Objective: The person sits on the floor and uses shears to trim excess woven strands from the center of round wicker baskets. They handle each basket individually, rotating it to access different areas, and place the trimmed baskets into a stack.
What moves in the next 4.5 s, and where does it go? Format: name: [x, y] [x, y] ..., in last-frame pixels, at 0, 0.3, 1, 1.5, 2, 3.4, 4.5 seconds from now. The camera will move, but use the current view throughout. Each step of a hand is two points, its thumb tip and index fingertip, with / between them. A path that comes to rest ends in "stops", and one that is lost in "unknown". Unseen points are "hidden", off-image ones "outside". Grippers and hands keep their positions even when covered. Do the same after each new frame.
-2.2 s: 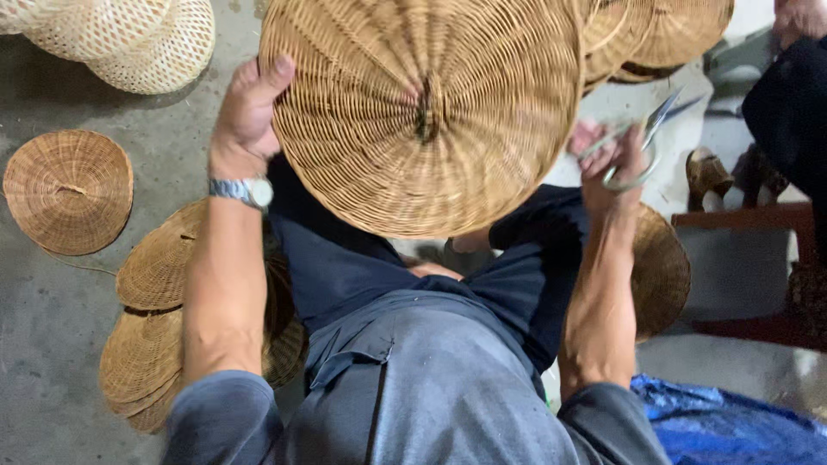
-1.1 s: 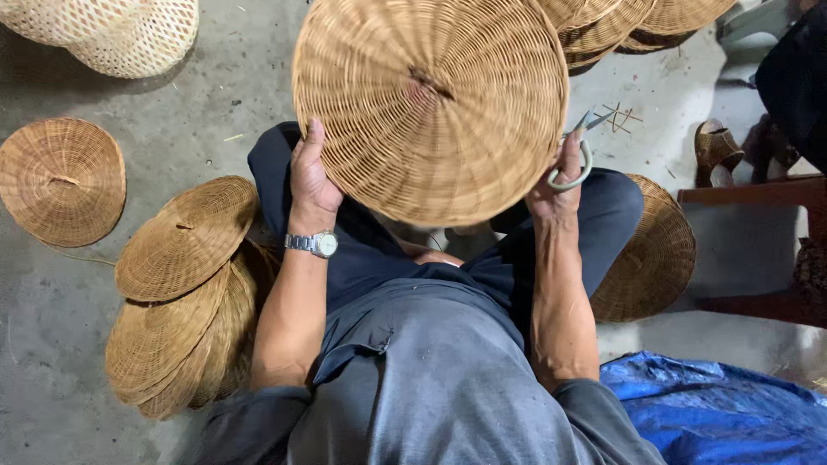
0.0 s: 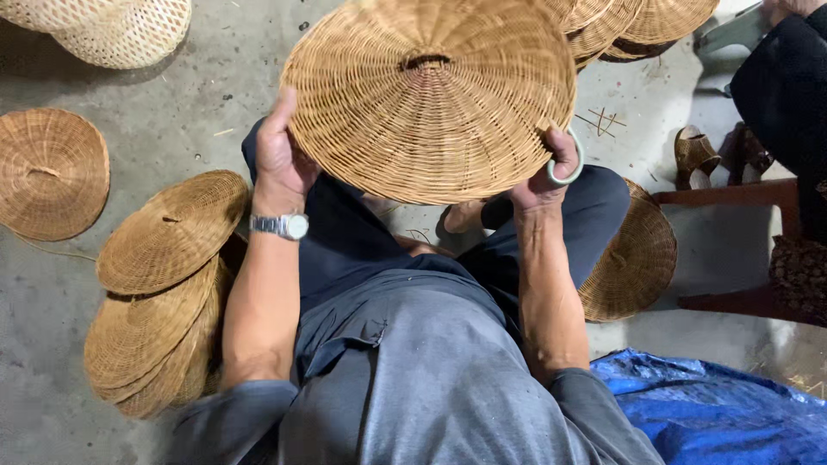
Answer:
round wicker lid with handle: [429, 90] [423, 74] [458, 115] [458, 101] [458, 103] [437, 95] [450, 112]
gray-handled shears: [566, 155] [567, 146] [609, 135] [621, 127] [586, 166] [518, 79] [496, 106]
left hand: [289, 94]/[320, 76] [313, 114]/[322, 86] [280, 23]/[307, 27] [322, 33]/[341, 34] [313, 95]/[333, 79] [380, 158]/[383, 135] [344, 117]/[361, 95]
right hand: [553, 134]/[534, 106] [578, 127]/[533, 112] [582, 151]/[572, 131] [599, 148]/[575, 124] [572, 148]/[566, 125] [475, 98]/[509, 91] [461, 128]/[493, 114]

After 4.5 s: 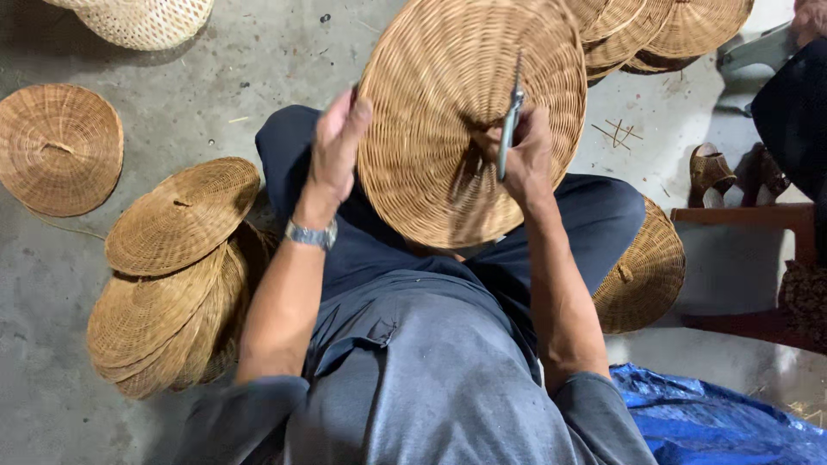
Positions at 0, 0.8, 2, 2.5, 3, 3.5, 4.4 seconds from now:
round wicker lid with handle: [468, 116] [550, 117] [465, 106] [257, 193] [126, 247] [143, 245] [177, 228]
gray-handled shears: [513, 114] [626, 41] [623, 110] [576, 106] [535, 137] [544, 151] [566, 105]
left hand: [367, 112]/[382, 92] [391, 130]/[396, 125] [358, 104]/[337, 94] unknown
right hand: [476, 133]/[509, 122] [567, 113]/[568, 104] [572, 118]/[603, 118] [567, 76]/[567, 76] [507, 139]/[508, 148] [514, 149]/[522, 153] [547, 100]/[554, 107]

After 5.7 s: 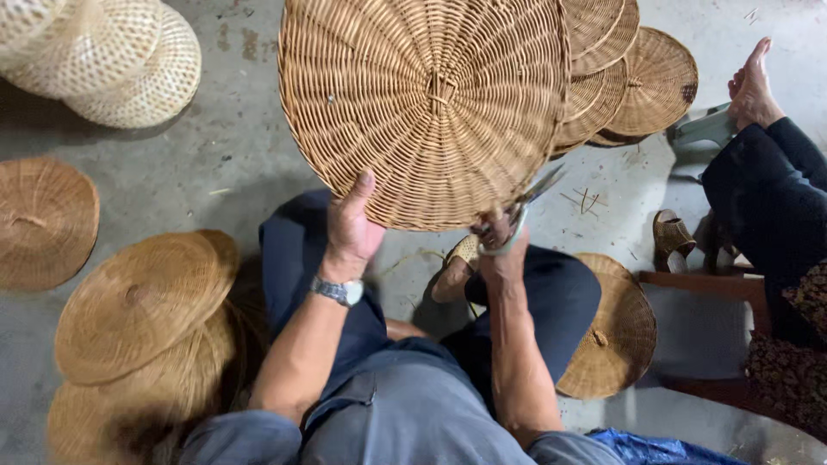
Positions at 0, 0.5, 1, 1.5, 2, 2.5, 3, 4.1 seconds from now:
round shallow wicker basket: [426, 97] [415, 120] [425, 136] [433, 140] [439, 143] [447, 139] [449, 135] [456, 132]
gray-handled shears: [519, 209] [508, 211] [495, 208] [492, 204] [494, 201] [506, 200] stops
left hand: [364, 178]/[370, 147] [337, 208]/[338, 179] [335, 207]/[337, 179] [342, 216]/[344, 185] [358, 231]/[360, 204] [350, 214]/[354, 181] [364, 190]/[369, 168] [375, 197]/[383, 179]
right hand: [496, 210]/[496, 205] [482, 230]/[518, 218] [480, 235]/[516, 205] [475, 231]/[513, 208] [485, 222]/[517, 210] [491, 224]/[528, 205] [507, 211]/[529, 213] [483, 226]/[523, 218]

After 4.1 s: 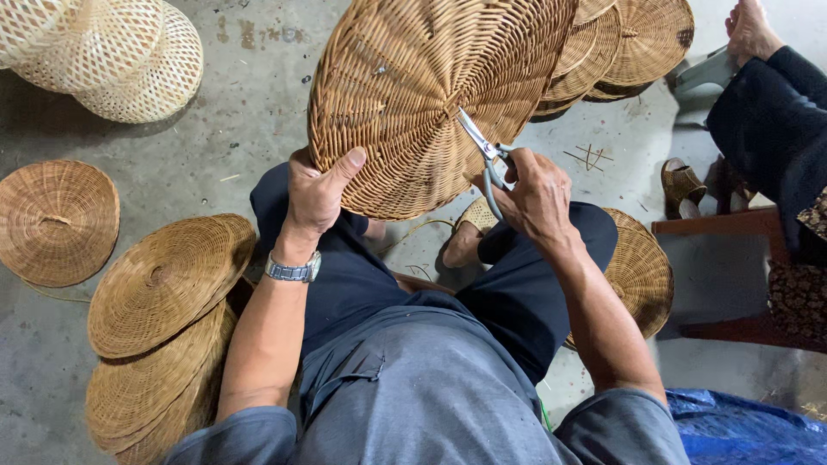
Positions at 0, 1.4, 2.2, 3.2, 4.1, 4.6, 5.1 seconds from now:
round shallow wicker basket: [439, 96] [418, 96] [426, 99] [419, 103] [427, 103] [421, 103] [410, 102]
gray-handled shears: [488, 152] [474, 154] [477, 148] [456, 193] [468, 149] [464, 144] [506, 176]
left hand: [358, 154]/[364, 138] [342, 162]/[343, 138] [344, 162]/[346, 137] [357, 167]/[360, 152] [358, 168]/[363, 152] [360, 174]/[366, 158] [345, 168]/[351, 151]
right hand: [473, 182]/[511, 170] [454, 183]/[498, 176] [457, 173]/[497, 176] [445, 217]/[471, 197] [444, 177]/[490, 181] [437, 169]/[486, 175] [480, 171]/[507, 165]

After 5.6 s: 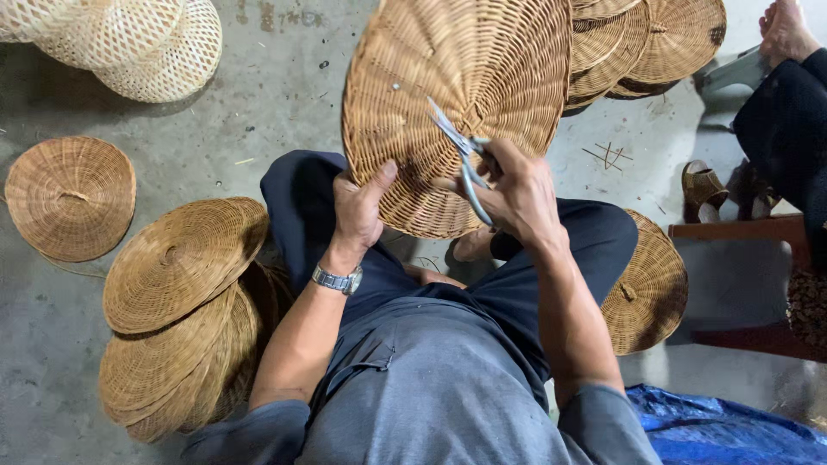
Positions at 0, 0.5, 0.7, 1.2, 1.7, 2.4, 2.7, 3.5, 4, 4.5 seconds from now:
round shallow wicker basket: [457, 106] [466, 111] [477, 116] [477, 122] [474, 118] [474, 125] [469, 125] [453, 117] [435, 108] [446, 112]
gray-handled shears: [463, 147] [453, 154] [460, 145] [532, 120] [458, 152] [525, 107] [457, 152] [468, 138] [438, 150] [462, 127]
left hand: [390, 168]/[394, 151] [395, 174]/[399, 155] [397, 176]/[403, 158] [393, 173]/[399, 157] [394, 174]/[400, 157] [394, 183]/[399, 169] [394, 181]/[400, 167] [389, 181]/[398, 175] stops
right hand: [449, 186]/[488, 168] [441, 186]/[476, 166] [446, 175]/[484, 169] [497, 127]/[520, 131] [441, 188]/[480, 175] [492, 130]/[516, 131] [441, 189]/[472, 178] [439, 165]/[484, 166] [421, 180]/[465, 174] [438, 150]/[478, 160]

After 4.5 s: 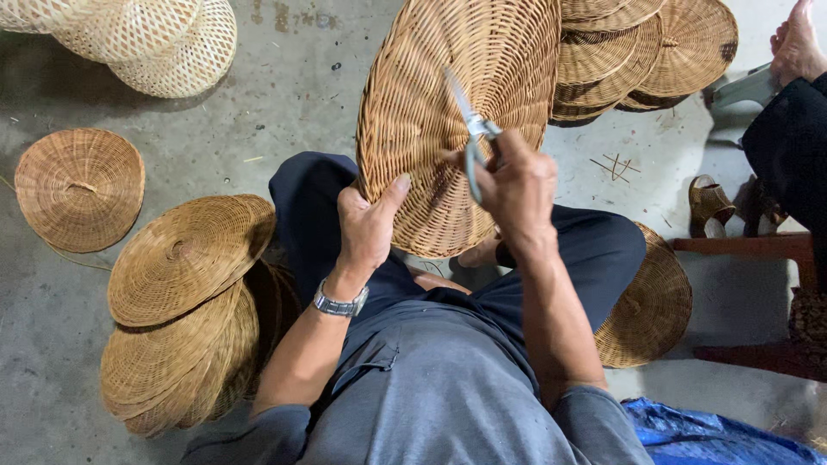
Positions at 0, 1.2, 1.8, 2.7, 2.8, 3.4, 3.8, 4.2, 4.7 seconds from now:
round shallow wicker basket: [459, 114] [463, 76] [456, 111] [450, 101] [464, 110] [471, 113] [450, 102] [446, 97] [455, 106]
gray-handled shears: [474, 129] [579, 162] [489, 170] [541, 180] [492, 149] [447, 145] [491, 157] [549, 108] [525, 46]
left hand: [405, 181]/[414, 175] [404, 189]/[419, 141] [386, 154]/[388, 141] [370, 139]/[369, 118] [391, 146]/[389, 124] [396, 153]/[396, 133] [361, 141]/[361, 118] [347, 143]/[346, 118] [368, 160]/[367, 134]
right hand: [450, 151]/[489, 162] [558, 147]/[544, 157] [468, 171]/[485, 171] [522, 169]/[542, 167] [482, 175]/[510, 170] [456, 156]/[473, 161] [486, 161]/[502, 168] [525, 127]/[563, 137] [530, 71]/[550, 69]

